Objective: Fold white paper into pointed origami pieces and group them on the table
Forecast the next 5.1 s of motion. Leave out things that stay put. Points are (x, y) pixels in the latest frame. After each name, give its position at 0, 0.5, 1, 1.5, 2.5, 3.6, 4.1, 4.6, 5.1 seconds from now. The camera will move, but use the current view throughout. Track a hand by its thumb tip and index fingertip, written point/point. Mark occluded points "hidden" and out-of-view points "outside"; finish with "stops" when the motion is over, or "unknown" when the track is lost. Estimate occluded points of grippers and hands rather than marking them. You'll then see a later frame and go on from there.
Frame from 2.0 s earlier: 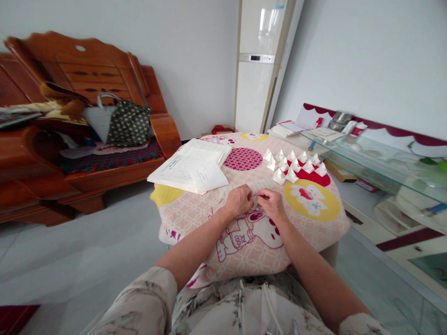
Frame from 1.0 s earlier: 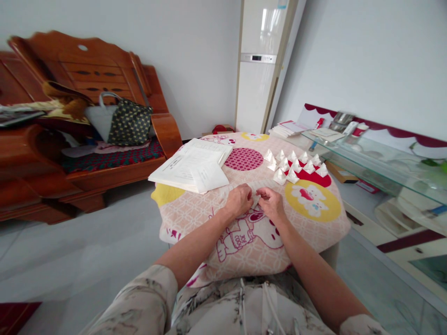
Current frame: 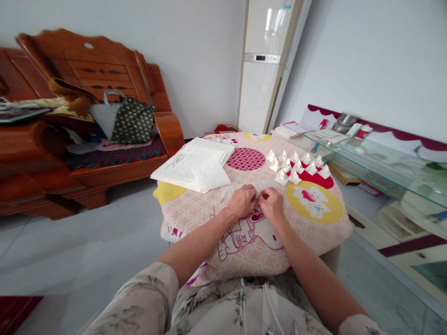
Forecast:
white origami paper boat: (258, 198) (257, 198) (257, 198) (254, 199) (254, 199) (254, 200) (254, 200) (267, 194) (314, 181)
left hand: (254, 198)/(255, 201) (251, 198)/(251, 201) (250, 197)/(249, 199) (247, 183)/(246, 189) (245, 180)/(246, 188) (244, 182)/(245, 191) (244, 184)/(245, 190) stops
right hand: (263, 197)/(261, 198) (265, 196)/(263, 196) (266, 196)/(264, 197) (267, 191)/(264, 193) (266, 197)/(259, 191) (266, 197)/(263, 197) (266, 197)/(264, 200) (279, 194)/(278, 196) (326, 183)/(323, 181)

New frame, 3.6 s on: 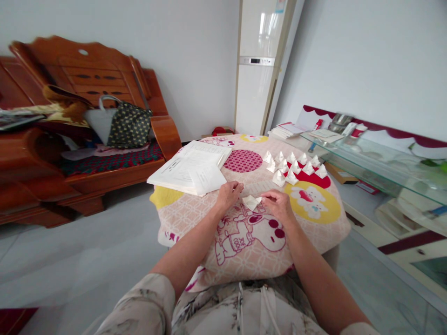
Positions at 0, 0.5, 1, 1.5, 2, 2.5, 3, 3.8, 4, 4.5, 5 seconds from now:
white origami paper boat: (251, 202) (251, 202) (264, 196) (311, 181) (304, 179) stops
left hand: (242, 184)/(242, 193) (242, 186)/(243, 192) (241, 187)/(243, 191) (242, 189)/(244, 192) (242, 191)/(244, 193) (242, 190)/(244, 194) (227, 185)/(230, 184) (219, 189)/(218, 179) (218, 189)/(219, 179) (215, 190)/(221, 178) (215, 192)/(222, 179)
right hand: (263, 198)/(261, 199) (263, 199)/(262, 202) (276, 195)/(276, 198) (322, 183)/(320, 181) (314, 180)/(314, 180) (314, 177)/(311, 177) (262, 189)/(265, 195) stops

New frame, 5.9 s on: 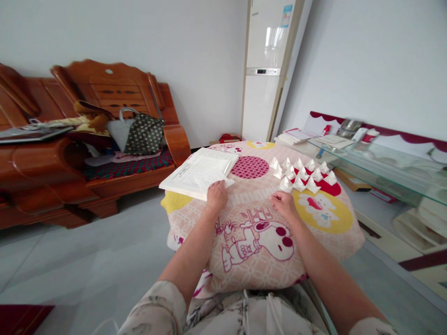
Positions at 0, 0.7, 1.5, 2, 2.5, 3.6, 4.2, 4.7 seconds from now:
small white paper sheet: (219, 182) (240, 187) (269, 185) (256, 193) (257, 199) stops
left hand: (223, 189)/(225, 182) (240, 184)/(238, 186) (242, 188)/(241, 184) (247, 205)/(253, 198) (248, 200)/(239, 204) (242, 202)/(244, 200) (242, 202)/(244, 201) (242, 203)/(241, 198)
right hand: (271, 198)/(273, 203) (252, 207)/(253, 195) (282, 191)/(277, 185) (268, 203)/(262, 203) (269, 199)/(275, 207) (271, 204)/(267, 204) stops

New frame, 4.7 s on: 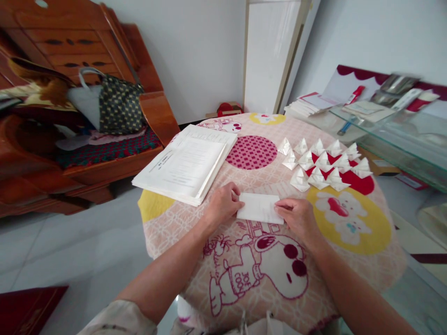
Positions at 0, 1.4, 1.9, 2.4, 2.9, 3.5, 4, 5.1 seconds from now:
left hand: (240, 204)/(239, 197) (239, 203)/(238, 193) (239, 203)/(238, 193) (239, 200)/(248, 197) (255, 210)/(263, 208) (252, 217)/(263, 206) (252, 217)/(261, 209) (252, 215)/(263, 204)
right hand: (277, 207)/(273, 208) (277, 205)/(273, 209) (277, 205)/(273, 209) (277, 205)/(274, 210) (275, 205)/(272, 207) (277, 203)/(275, 206) (265, 214)/(261, 219) (277, 215)/(276, 217)

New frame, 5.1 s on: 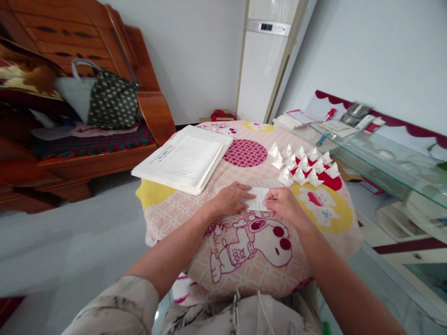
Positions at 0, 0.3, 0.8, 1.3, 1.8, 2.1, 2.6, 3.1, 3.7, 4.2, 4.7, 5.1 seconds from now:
small white paper sheet: (257, 198) (253, 197) (250, 198) (253, 195) (253, 196) (240, 202) (254, 205) (254, 195) stops
left hand: (246, 206)/(255, 197) (250, 206)/(257, 196) (234, 207)/(253, 199) (234, 202)/(248, 199) (239, 195)/(246, 198) (238, 190)/(245, 190) (245, 205)/(253, 207) (254, 200)/(250, 209) (245, 192)/(241, 197) (242, 192)/(242, 183) (242, 194)/(242, 195) (242, 194)/(241, 191)
right hand: (267, 204)/(266, 205) (256, 206)/(255, 207) (254, 206)/(255, 206) (250, 208)/(249, 207) (247, 208)/(244, 208) (246, 211)/(242, 215) (269, 206)/(258, 208) (266, 204)/(262, 207) (263, 195)/(261, 183) (262, 195)/(259, 193) stops

